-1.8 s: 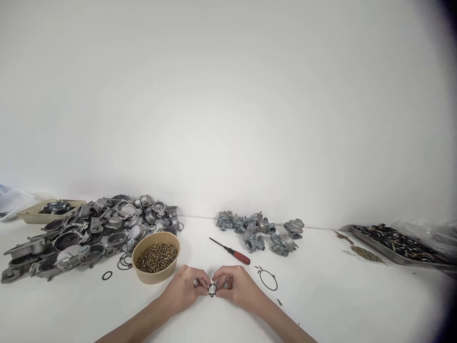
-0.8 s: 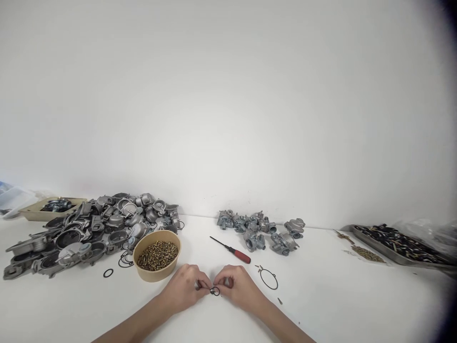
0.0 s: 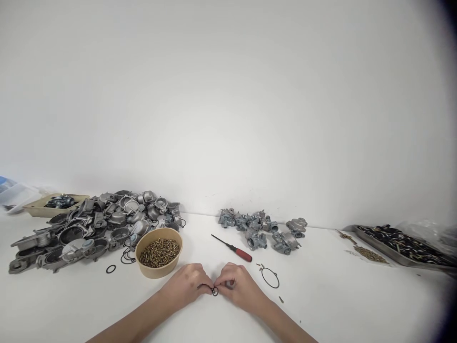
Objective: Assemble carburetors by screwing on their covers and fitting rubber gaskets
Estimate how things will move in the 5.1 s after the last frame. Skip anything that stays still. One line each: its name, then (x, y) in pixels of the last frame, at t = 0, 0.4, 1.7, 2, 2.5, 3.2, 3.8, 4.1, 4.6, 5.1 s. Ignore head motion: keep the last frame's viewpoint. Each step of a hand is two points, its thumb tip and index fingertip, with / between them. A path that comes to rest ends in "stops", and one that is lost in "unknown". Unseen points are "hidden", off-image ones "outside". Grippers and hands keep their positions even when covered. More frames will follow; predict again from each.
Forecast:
black rubber gasket: (215, 291) (215, 294) (213, 297) (213, 297) (217, 296) (215, 308) (219, 295) (216, 291) (214, 277) (211, 272)
left hand: (213, 289)/(216, 294) (214, 288)/(215, 295) (210, 289)/(218, 296) (209, 288)/(218, 295) (207, 289)/(217, 293) (208, 313)/(217, 297) (210, 291)/(214, 294) (209, 282)/(213, 287) (207, 275)/(212, 277) (204, 269)/(209, 272)
right hand: (220, 286)/(212, 290) (219, 290)/(212, 292) (222, 289)/(215, 294) (220, 289)/(212, 288) (221, 290)/(213, 292) (220, 300)/(217, 296) (221, 284)/(217, 288) (217, 289)/(212, 285) (215, 283)/(214, 278) (216, 274)/(215, 277)

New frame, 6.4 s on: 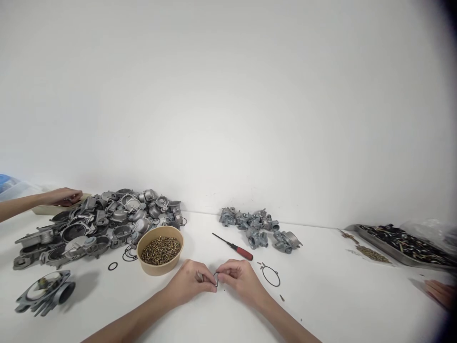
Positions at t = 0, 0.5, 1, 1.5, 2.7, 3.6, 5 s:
black rubber gasket: (216, 279) (215, 274) (215, 273) (215, 274) (211, 274) (212, 271) (213, 261)
left hand: (218, 289)/(216, 286) (217, 277)/(214, 279) (216, 274)/(211, 275) (215, 273)/(211, 274) (215, 270)/(203, 269) (210, 257)/(208, 264) (218, 267)/(219, 271)
right hand: (218, 275)/(215, 276) (219, 271)/(217, 269) (218, 269)/(219, 273) (219, 272)/(216, 273) (214, 274)/(212, 280) (215, 270)/(214, 277) (216, 266)/(215, 270)

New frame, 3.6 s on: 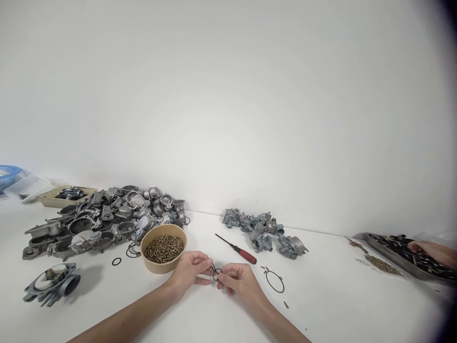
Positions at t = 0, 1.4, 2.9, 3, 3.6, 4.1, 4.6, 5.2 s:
black rubber gasket: (216, 272) (217, 262) (218, 270) (218, 270) (220, 273) (223, 271) (221, 273) (220, 268)
left hand: (214, 258)/(211, 264) (222, 269)/(223, 272) (220, 275)/(216, 270) (219, 276)/(215, 270) (223, 278)/(217, 269) (221, 272)/(220, 267) (222, 274)/(220, 273) (222, 270)/(220, 269)
right hand: (218, 272)/(217, 278) (220, 267)/(219, 271) (223, 264)/(226, 270) (224, 263)/(226, 270) (218, 274)/(224, 278) (221, 274)/(230, 274) (222, 275)/(229, 274) (229, 260)/(227, 268)

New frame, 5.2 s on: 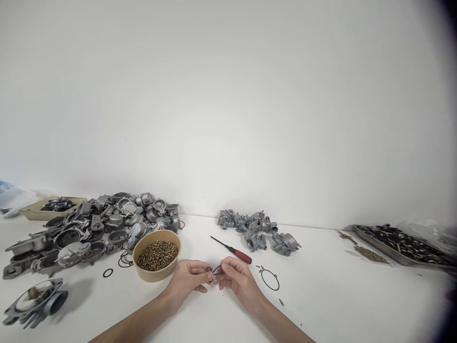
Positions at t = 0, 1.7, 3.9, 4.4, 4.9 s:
black rubber gasket: (214, 272) outside outside outside outside
left hand: (215, 273)/(214, 272) outside outside unknown

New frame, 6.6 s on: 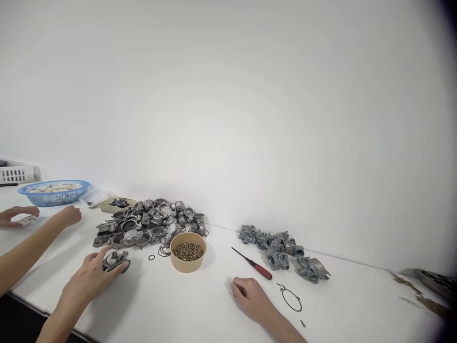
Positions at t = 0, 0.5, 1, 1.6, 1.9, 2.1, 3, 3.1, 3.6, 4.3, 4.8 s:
grey carburetor body with white float: (116, 260) (129, 258) (228, 278) (228, 274) (229, 277) (228, 277) (230, 275) (230, 276) stops
silver metal carburetor cover: (133, 238) (133, 238) (133, 238) (133, 238) (133, 238) (133, 238) (134, 230) (138, 222) (245, 256) (238, 261) (231, 268)
left hand: (125, 258)/(113, 247) (138, 262)/(131, 249) (229, 298)/(236, 267) (227, 293)/(228, 257) (223, 287)/(226, 255) (212, 271)/(216, 252) (141, 231)/(137, 226) (147, 223)/(143, 217) (243, 265)/(247, 253) (232, 294)/(236, 269) (231, 289)/(232, 264)
right hand: (232, 282)/(243, 298) (232, 283)/(242, 298) (244, 271)/(234, 260) (229, 282)/(230, 264) (229, 283)/(228, 263) (229, 281)/(230, 265) (235, 276)/(237, 265) (243, 267)/(242, 258) (253, 265)/(248, 246) (235, 262)/(241, 259) (238, 281)/(232, 274)

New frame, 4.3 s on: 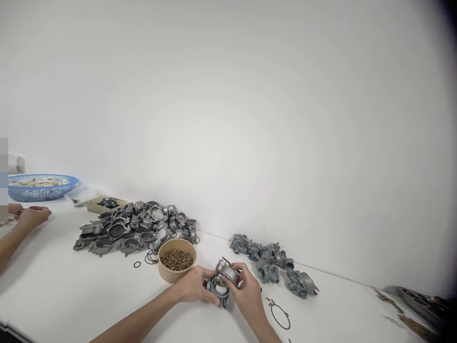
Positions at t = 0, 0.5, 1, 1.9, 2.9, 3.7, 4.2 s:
silver metal carburetor cover: (228, 272) (221, 279) stops
small brass screw: hidden hidden hidden hidden (197, 251) (195, 252) (211, 276)
small brass screw: hidden hidden hidden hidden (200, 249) (234, 257) (233, 279)
left hand: (221, 309)/(225, 281) (219, 303)/(222, 275) (216, 305)/(217, 263) (177, 261)/(179, 259) (201, 251)/(202, 253) (195, 252)/(197, 254) (207, 273)/(215, 276)
right hand: (225, 274)/(232, 270) (227, 294)/(221, 286) (248, 274)/(244, 265) (237, 282)/(234, 264) (202, 251)/(195, 248) (234, 255)/(233, 258) (234, 273)/(233, 276)

